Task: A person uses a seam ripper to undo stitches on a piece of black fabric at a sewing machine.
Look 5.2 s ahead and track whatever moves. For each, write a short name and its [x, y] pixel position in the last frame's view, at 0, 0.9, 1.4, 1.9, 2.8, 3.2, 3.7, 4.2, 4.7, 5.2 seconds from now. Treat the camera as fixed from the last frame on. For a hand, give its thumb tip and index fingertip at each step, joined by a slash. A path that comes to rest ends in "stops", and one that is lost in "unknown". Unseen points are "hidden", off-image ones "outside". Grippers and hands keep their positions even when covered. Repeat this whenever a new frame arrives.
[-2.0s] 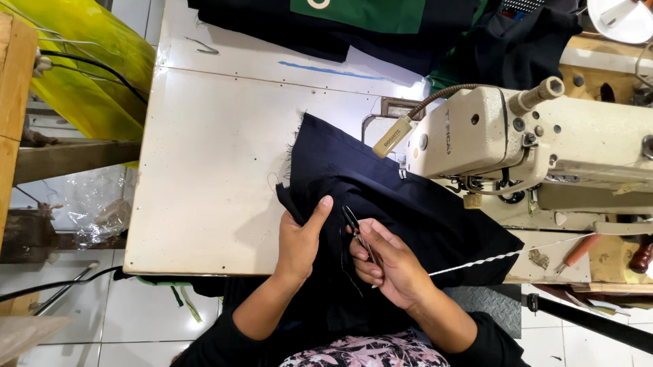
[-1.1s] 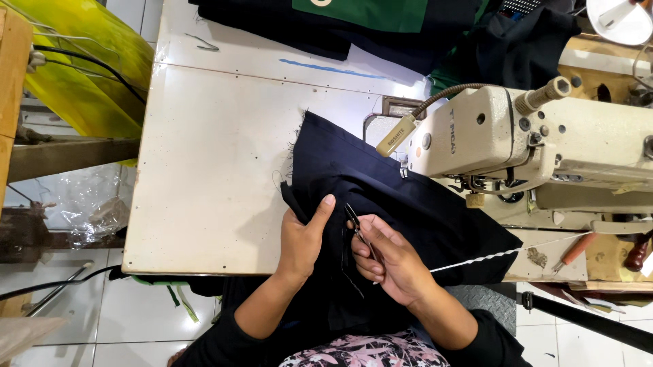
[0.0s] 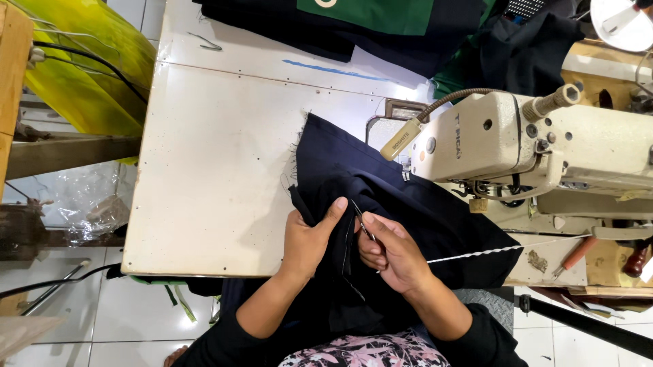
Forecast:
metal thread snips on a white cord: [366, 228] [365, 227] [374, 234] [375, 230] [384, 225] [369, 284] [379, 224] [377, 206] [376, 211] [371, 211]
left hand: [345, 199]/[340, 210] [343, 197]/[339, 209] [340, 185]/[337, 199] [337, 190]/[337, 198] [340, 190]/[335, 189] [334, 192]/[338, 183] [338, 198]/[325, 197] [335, 195]/[323, 185] [341, 183]/[328, 179] [339, 182]/[326, 181]
right hand: [366, 216]/[350, 225] [365, 214]/[355, 231] [374, 219]/[354, 229] [377, 215]/[356, 226] [372, 231]/[364, 226] [350, 296]/[360, 290] [385, 230]/[368, 220] [363, 208]/[360, 181] [360, 211]/[364, 198] [374, 214]/[365, 206]

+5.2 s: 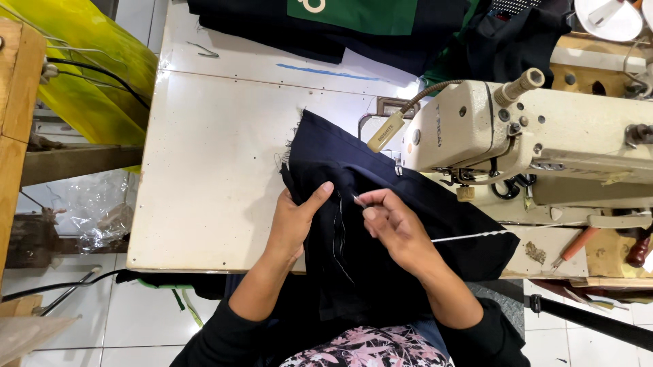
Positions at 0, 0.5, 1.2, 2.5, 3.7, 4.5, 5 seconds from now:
metal thread snips on a white cord: [365, 207] [368, 229] [366, 228] [365, 224] [366, 222] [365, 223] [364, 227]
left hand: [333, 179]/[322, 180] [334, 180]/[324, 181] [343, 200]/[325, 182] [347, 200]/[329, 179] [347, 206]/[329, 180] [348, 209]/[335, 187] [348, 209]/[339, 189]
right hand: [369, 210]/[360, 203] [370, 212]/[346, 223] [366, 208]/[346, 217] [366, 206]/[353, 226] [369, 204]/[353, 223] [369, 206]/[352, 224] [367, 211]/[351, 228]

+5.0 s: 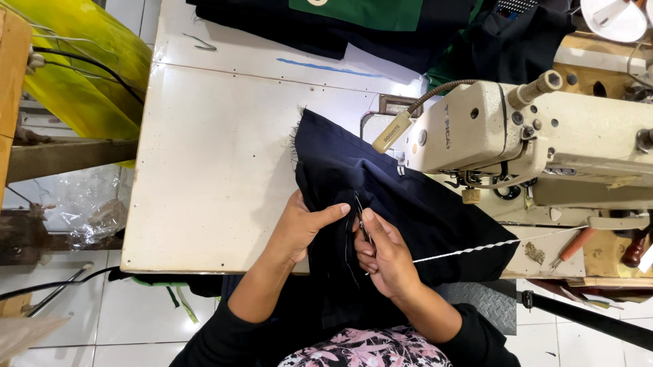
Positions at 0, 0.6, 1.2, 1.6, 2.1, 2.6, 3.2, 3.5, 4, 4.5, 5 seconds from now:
black fabric piece with frayed edge: [381, 209] [381, 209] [381, 208] [379, 206] [379, 206] [379, 206] [379, 206] [379, 207] [378, 209] [361, 234] [387, 261]
metal thread snips on a white cord: [364, 226] [366, 223] [367, 223] [368, 223] [367, 224] [365, 221] [364, 218] [363, 219] [371, 231] [393, 265] [434, 241]
left hand: [349, 208]/[339, 188] [354, 211]/[340, 187] [352, 212]/[338, 188] [346, 203]/[331, 180] [347, 206]/[333, 186] [348, 208]/[334, 185] [348, 209]/[333, 185] [348, 208]/[333, 185] [344, 202]/[331, 184] [281, 220]/[288, 199] [340, 267]/[339, 251]
right hand: [368, 210]/[351, 227] [369, 206]/[355, 224] [367, 206]/[357, 226] [372, 206]/[355, 223] [371, 210]/[354, 226] [367, 205]/[353, 223] [364, 205]/[354, 224] [364, 206]/[354, 224] [373, 223]/[357, 233] [391, 272]/[388, 255] [448, 219]/[432, 220]

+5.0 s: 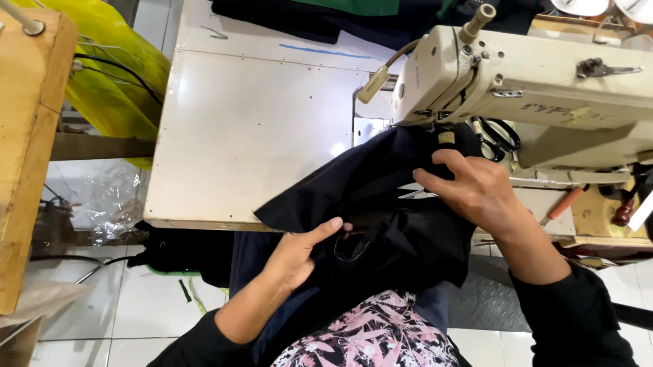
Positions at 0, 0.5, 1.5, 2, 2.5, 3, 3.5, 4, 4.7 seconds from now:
black fabric piece with frayed edge: [383, 214] [390, 218] [388, 228] [389, 224] [375, 212] [388, 204] [393, 195] [384, 182] [384, 175]
metal thread snips on a white cord: [423, 191] [412, 205] [386, 219] [368, 192] [339, 160] [385, 234] [377, 204] [374, 182] [374, 178]
left hand: [340, 221]/[339, 212] [348, 215]/[344, 201] [364, 226]/[348, 203] [369, 229]/[352, 216] [344, 184]/[335, 171] [346, 192]/[337, 178] [350, 162]/[339, 151] [363, 136]/[349, 134] [366, 135]/[365, 132]
right hand: [436, 170]/[420, 170] [396, 208]/[392, 178] [377, 236]/[375, 209] [365, 195]/[359, 192] [331, 168]/[329, 157] [388, 218]/[361, 231] [379, 190]/[363, 205] [377, 167]/[358, 178] [379, 166]/[361, 178]

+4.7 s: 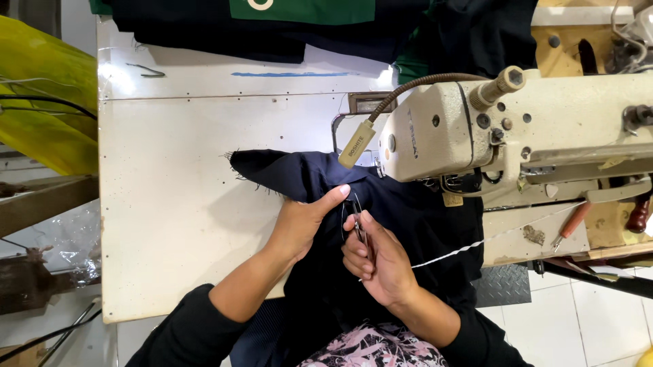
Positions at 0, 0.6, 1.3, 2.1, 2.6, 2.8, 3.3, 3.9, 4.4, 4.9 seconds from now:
metal thread snips on a white cord: [361, 228] [362, 226] [363, 231] [375, 219] [375, 236] [382, 222] [365, 246] [359, 237] [360, 235] [358, 229]
left hand: [347, 186]/[345, 175] [348, 188]/[345, 175] [350, 195]/[345, 185] [346, 196]/[322, 173] [349, 207]/[326, 187] [364, 204]/[326, 186] [339, 189]/[339, 193] [343, 191]/[338, 194] [343, 188]/[339, 189] [343, 188]/[340, 185]
right hand: [366, 213]/[346, 228] [366, 212]/[350, 227] [368, 214]/[351, 232] [378, 201]/[372, 199] [382, 219]/[371, 215] [377, 207]/[376, 203] [368, 231]/[345, 245] [364, 219]/[346, 236] [365, 218]/[345, 234] [365, 213]/[345, 228]

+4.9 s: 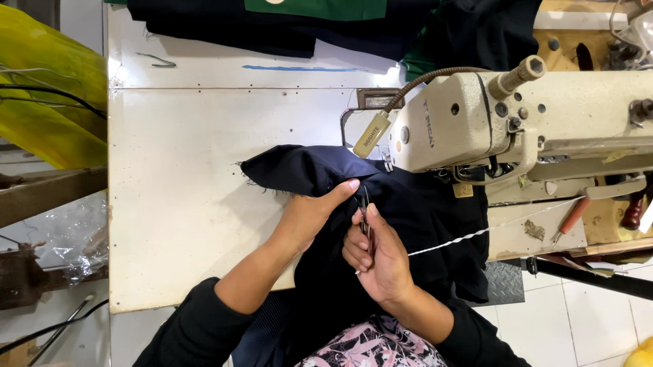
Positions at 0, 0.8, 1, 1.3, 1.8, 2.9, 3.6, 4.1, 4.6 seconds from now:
left hand: [354, 180]/[350, 178] [357, 182]/[338, 168] [357, 182]/[340, 167] [358, 183]/[343, 165] [358, 182]/[343, 164] [357, 186]/[346, 170] stops

